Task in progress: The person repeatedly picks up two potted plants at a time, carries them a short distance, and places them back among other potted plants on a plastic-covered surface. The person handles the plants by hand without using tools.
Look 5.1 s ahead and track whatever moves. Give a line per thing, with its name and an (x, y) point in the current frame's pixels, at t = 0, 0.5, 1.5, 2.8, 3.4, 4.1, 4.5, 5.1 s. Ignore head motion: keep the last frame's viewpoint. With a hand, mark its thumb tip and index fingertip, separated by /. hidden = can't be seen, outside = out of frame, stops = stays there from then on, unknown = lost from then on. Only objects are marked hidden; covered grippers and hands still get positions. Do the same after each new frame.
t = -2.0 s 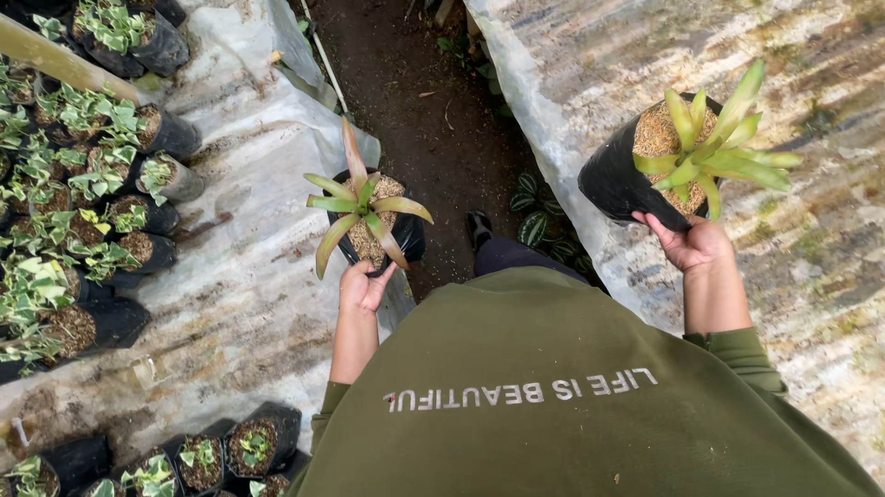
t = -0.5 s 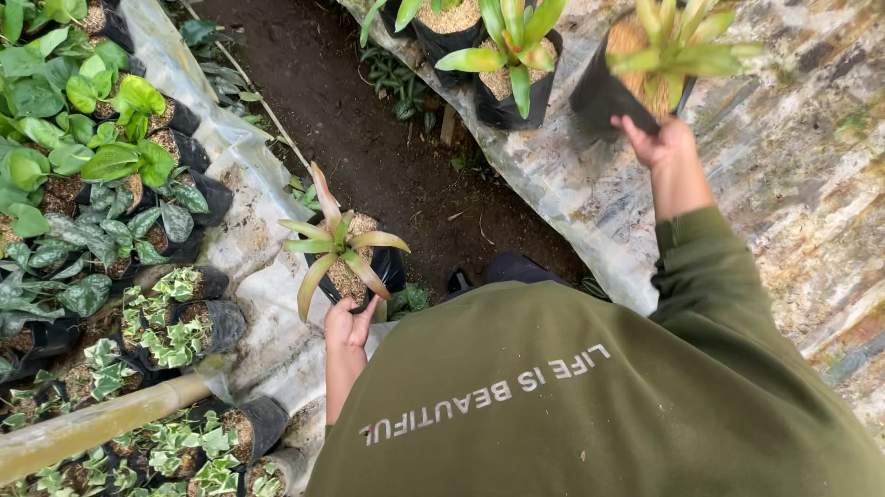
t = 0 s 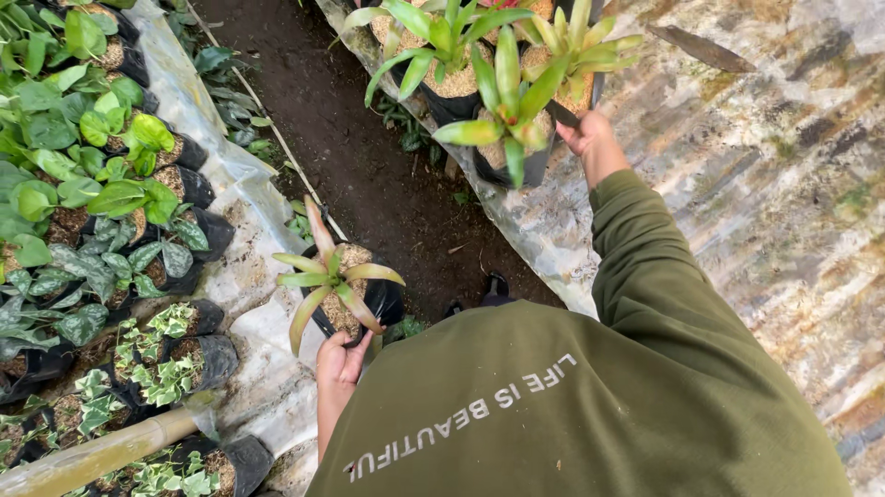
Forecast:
reddish-leaved bromeliad in black bag: (346, 289) (395, 242) (577, 249) (639, 16) stops
left hand: (351, 337)/(353, 315) (382, 294)/(382, 271) (534, 245)/(526, 227) (413, 250)/(420, 238) (421, 238)/(430, 224) (420, 289)/(427, 272) (462, 296)/(465, 295) (626, 405)/(636, 401)
right hand: (573, 95)/(562, 87) (541, 164)/(531, 164) (612, 285)/(604, 285) (681, 19)/(640, 25) (648, 69)/(646, 55) (628, 192)/(624, 180) (641, 258)/(621, 253) outside

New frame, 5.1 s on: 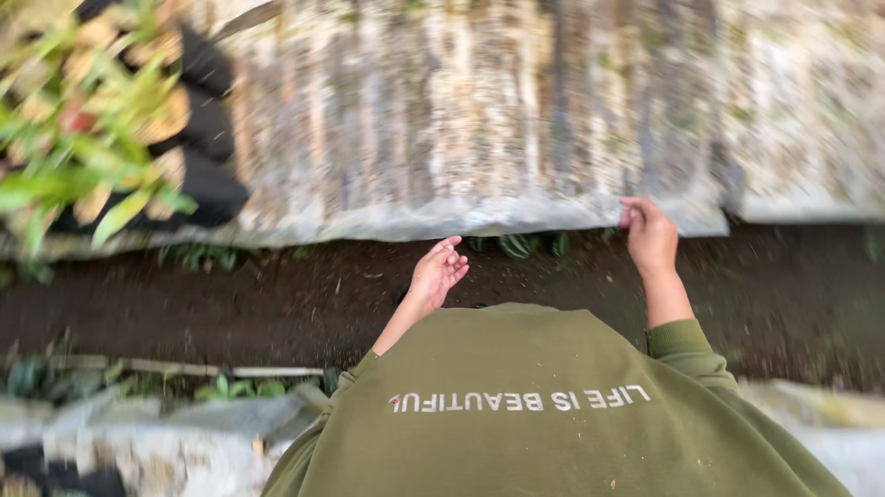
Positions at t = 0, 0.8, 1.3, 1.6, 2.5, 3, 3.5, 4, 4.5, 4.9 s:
star-shaped green bromeliad in black bag: hidden hidden hidden hidden outside outside (873, 114) (877, 117) (828, 140) (721, 170)
left hand: (451, 247)/(459, 237) (638, 223)/(644, 218) (713, 202)/(716, 204) (740, 200)/(742, 201) (751, 195)/(738, 189) (827, 154)/(807, 151) (881, 107)/(823, 134) (864, 143)/(831, 137) (799, 173)/(780, 152) (717, 221)/(684, 192)
right hand: (631, 216)/(624, 202) (732, 336)/(751, 326) (797, 342)/(808, 336) (838, 285)/(844, 276) outside outside outside outside outside outside

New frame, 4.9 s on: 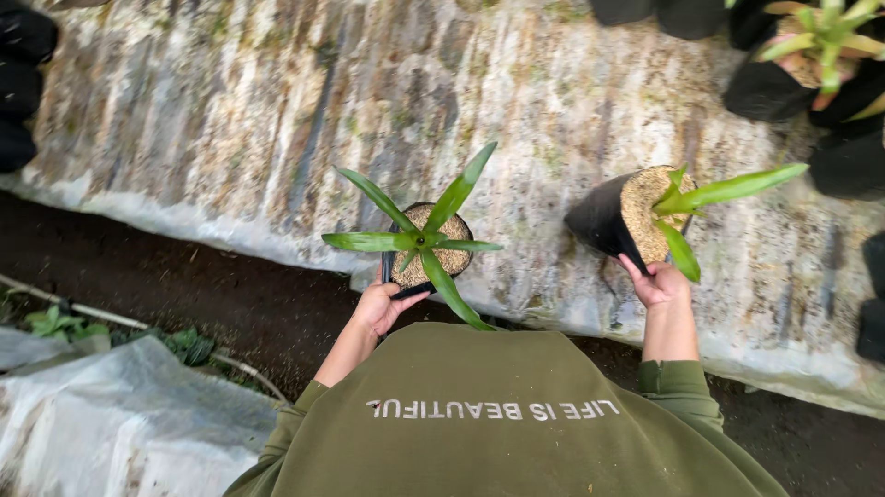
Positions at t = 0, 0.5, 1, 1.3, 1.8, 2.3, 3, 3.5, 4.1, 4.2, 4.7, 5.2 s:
star-shaped green bromeliad in black bag: (427, 247) (247, 328) (187, 392) (147, 378) (93, 329) (51, 312) outside outside outside outside outside outside
sparse long-leaved bromeliad in black bag: (640, 215) (395, 176) (313, 170) (277, 145) (257, 121) (224, 117) (138, 10) outside outside outside outside outside
left hand: (400, 290)/(397, 258) (252, 381)/(230, 353) (215, 432)/(197, 418) (177, 416)/(167, 400) (113, 369)/(110, 356) (58, 350)/(67, 337) outside outside outside outside outside outside
right hand: (648, 266)/(653, 243) (444, 209)/(434, 194) (368, 189)/(362, 179) (329, 163)/(320, 155) (305, 140)/(293, 126) (264, 144)/(260, 125) (172, 35)/(169, 24) outside outside outside outside outside

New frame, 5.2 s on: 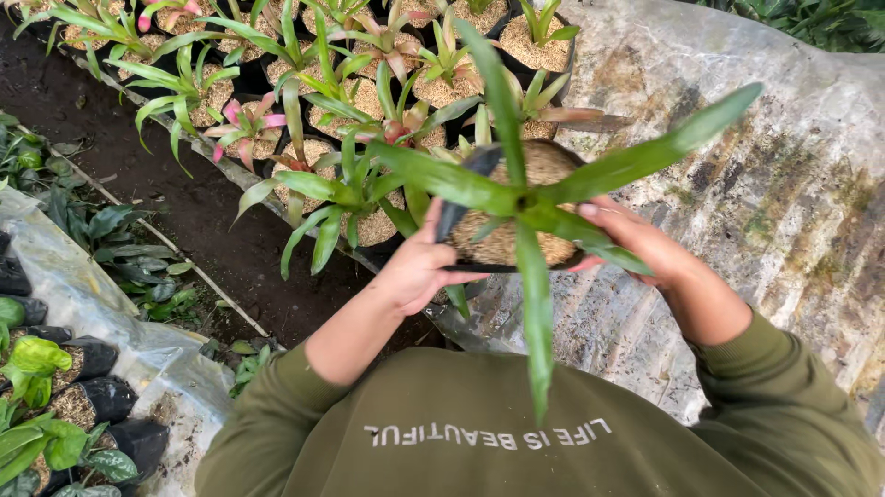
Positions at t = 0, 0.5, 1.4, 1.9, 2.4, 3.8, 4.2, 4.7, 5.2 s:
star-shaped green bromeliad in black bag: (514, 207) (604, 256) (695, 77) (602, 22) (573, 22) hidden hidden hidden hidden
left hand: (455, 262)/(448, 189) (541, 279)/(529, 220) (405, 232)/(424, 203) (377, 251)/(387, 225) (403, 230)/(415, 209) (473, 308)/(505, 306) (513, 333)/(537, 328) outside outside
right hand: (584, 207)/(560, 191) (662, 271)/(646, 272) (732, 113)/(725, 97) (618, 35)/(622, 22) (569, 23)/(566, 30) outside outside outside outside

